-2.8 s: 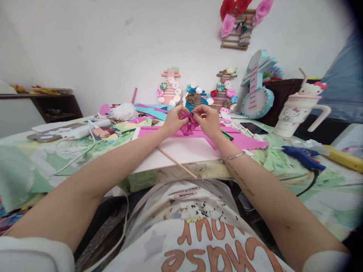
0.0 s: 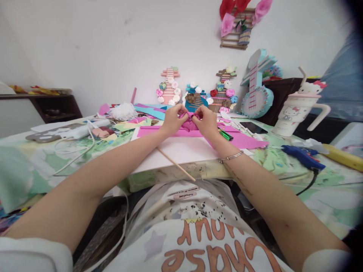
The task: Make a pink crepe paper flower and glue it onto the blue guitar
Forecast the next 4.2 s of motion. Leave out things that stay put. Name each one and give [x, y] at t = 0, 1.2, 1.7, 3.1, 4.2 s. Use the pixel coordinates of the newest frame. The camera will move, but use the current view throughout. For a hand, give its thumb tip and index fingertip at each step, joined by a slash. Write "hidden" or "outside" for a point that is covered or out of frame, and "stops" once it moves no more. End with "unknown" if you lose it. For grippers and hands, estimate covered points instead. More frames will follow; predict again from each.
pink crepe paper flower: [189, 123] [190, 126] [188, 126] [183, 119] [185, 118]
left hand: [189, 114]/[187, 115] [189, 123]/[187, 124] [190, 111]/[190, 119] [185, 109]/[187, 112] [187, 119]/[187, 109]
right hand: [195, 117]/[196, 117] [196, 121]/[193, 120] [197, 121]/[194, 119] [184, 124]/[185, 126] [196, 113]/[197, 113]

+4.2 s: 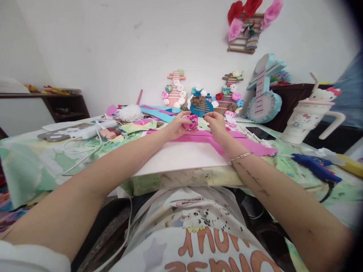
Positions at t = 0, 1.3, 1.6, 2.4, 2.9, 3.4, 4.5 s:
pink crepe paper flower: [191, 122] [175, 125] [182, 123] [188, 121] [188, 120] [187, 123] [191, 120]
right hand: [202, 117]/[204, 117] [173, 130]/[171, 117] [178, 125]/[179, 118] [187, 120]/[189, 115] [194, 115]/[189, 114] [195, 113]/[189, 114] [196, 113]/[192, 117]

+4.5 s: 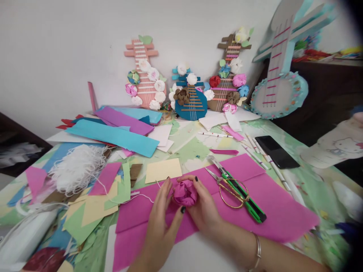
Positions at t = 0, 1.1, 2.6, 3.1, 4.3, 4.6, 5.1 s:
left hand: [178, 206]/[168, 180] [184, 204]/[178, 179] [174, 189]/[176, 177] [178, 190]/[180, 183] [176, 187]/[177, 187] [179, 191]/[179, 190] [181, 191]/[177, 175]
right hand: [192, 179]/[185, 181] [192, 189]/[190, 176] [190, 189]/[186, 181] [193, 192]/[185, 185] [191, 189]/[186, 192] [189, 194]/[183, 193] [193, 187]/[189, 188]

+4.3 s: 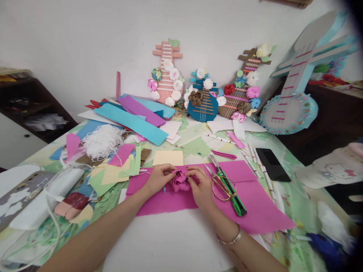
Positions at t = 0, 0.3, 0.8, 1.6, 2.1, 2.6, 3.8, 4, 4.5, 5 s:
left hand: [177, 173]/[178, 174] [179, 176]/[179, 176] [181, 176]/[180, 164] [182, 189]/[184, 161] [178, 175]/[183, 169] [175, 176]/[183, 173] [184, 193]/[188, 166] [184, 192]/[187, 166] [179, 181]/[184, 165] [179, 175]/[181, 167]
right hand: [189, 177]/[185, 177] [187, 181]/[182, 178] [191, 175]/[188, 175] [186, 178]/[184, 167] [188, 175]/[184, 172] [188, 173]/[185, 172] [192, 174]/[189, 174] [193, 174]/[190, 175] [192, 176]/[185, 166] [190, 176]/[184, 170]

